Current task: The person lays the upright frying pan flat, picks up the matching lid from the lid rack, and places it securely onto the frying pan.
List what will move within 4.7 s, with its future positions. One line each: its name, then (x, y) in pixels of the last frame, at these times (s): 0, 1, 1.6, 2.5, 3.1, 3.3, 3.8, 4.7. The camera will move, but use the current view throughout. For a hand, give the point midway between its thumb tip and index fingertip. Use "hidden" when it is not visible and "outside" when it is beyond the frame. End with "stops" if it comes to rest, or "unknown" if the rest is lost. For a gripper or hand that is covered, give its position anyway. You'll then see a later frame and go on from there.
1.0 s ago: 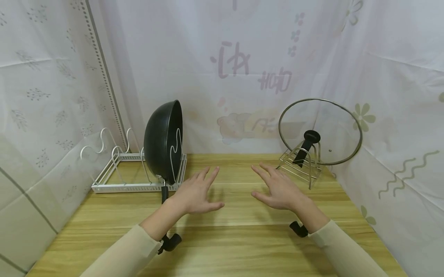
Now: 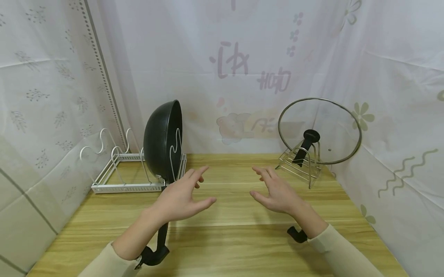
left hand: (207, 184) (160, 180) (148, 193) (164, 214) (170, 219) (172, 220) (174, 225) (175, 228)
right hand: (246, 180) (233, 183) (224, 182) (200, 183) (185, 186) (180, 187) (163, 190) (146, 190)

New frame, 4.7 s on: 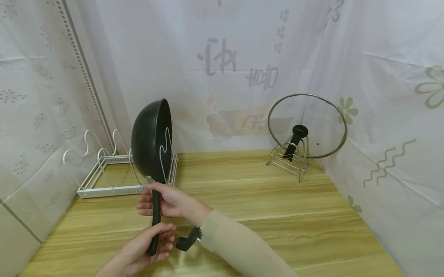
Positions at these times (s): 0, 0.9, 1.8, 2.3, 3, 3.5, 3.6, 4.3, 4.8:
left hand: (167, 229) (161, 229) (157, 225) (157, 227) (157, 229) stops

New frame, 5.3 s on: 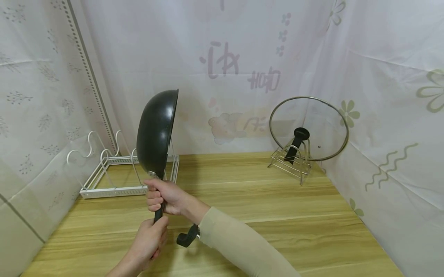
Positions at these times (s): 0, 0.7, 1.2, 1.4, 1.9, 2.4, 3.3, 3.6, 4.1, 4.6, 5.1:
black frying pan: (156, 134) (156, 129) (154, 126) (154, 124) (152, 119) (151, 115) (150, 108) (154, 106) (162, 104) (173, 102) (184, 104)
left hand: (158, 232) (158, 231) (159, 230) (159, 230) (158, 229) (158, 228) (160, 225) (162, 224) (169, 223) (178, 221) (184, 222)
right hand: (144, 187) (143, 186) (143, 186) (143, 186) (142, 186) (141, 187) (142, 186) (145, 184) (152, 181) (161, 178) (169, 178)

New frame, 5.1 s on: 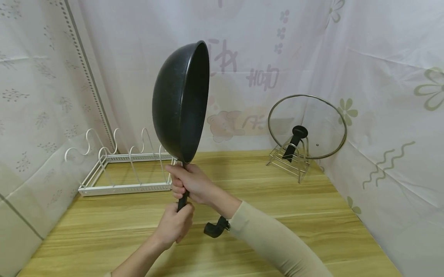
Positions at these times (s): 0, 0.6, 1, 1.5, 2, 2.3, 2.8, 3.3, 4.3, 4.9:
black frying pan: (182, 102) (189, 103) (199, 105) (208, 112) (215, 118) (219, 121) (221, 125) (222, 129) (225, 136) (226, 141)
left hand: (182, 219) (187, 219) (190, 216) (194, 214) (195, 212) (196, 212) (201, 209) (204, 205) stops
right hand: (167, 175) (175, 172) (184, 170) (191, 167) (197, 165) (199, 165) (201, 166) (202, 166) (206, 169) (207, 171)

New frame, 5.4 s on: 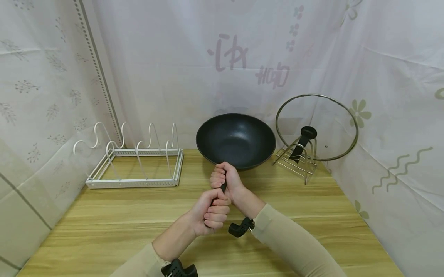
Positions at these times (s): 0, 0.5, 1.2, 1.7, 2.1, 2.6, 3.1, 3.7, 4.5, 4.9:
black frying pan: (236, 142) (237, 145) (238, 150) (238, 152) (239, 153) stops
left hand: (214, 204) (214, 206) (218, 209) (220, 210) (219, 210) (219, 211) (219, 212) (219, 210) (225, 203) (218, 202)
right hand: (215, 170) (216, 173) (218, 177) (219, 178) (220, 179) (219, 180) (219, 181) (215, 182) (215, 185) (222, 189)

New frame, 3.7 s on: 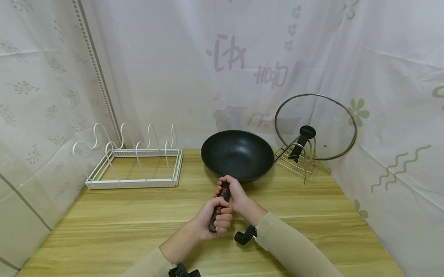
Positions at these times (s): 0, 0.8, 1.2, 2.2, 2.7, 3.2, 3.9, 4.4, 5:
left hand: (218, 210) (225, 203) (217, 202) (194, 204) (190, 199) (200, 197) (218, 199) stops
right hand: (215, 182) (215, 185) (222, 189) (251, 192) (265, 187) (273, 172) (271, 159) (269, 156) (269, 156)

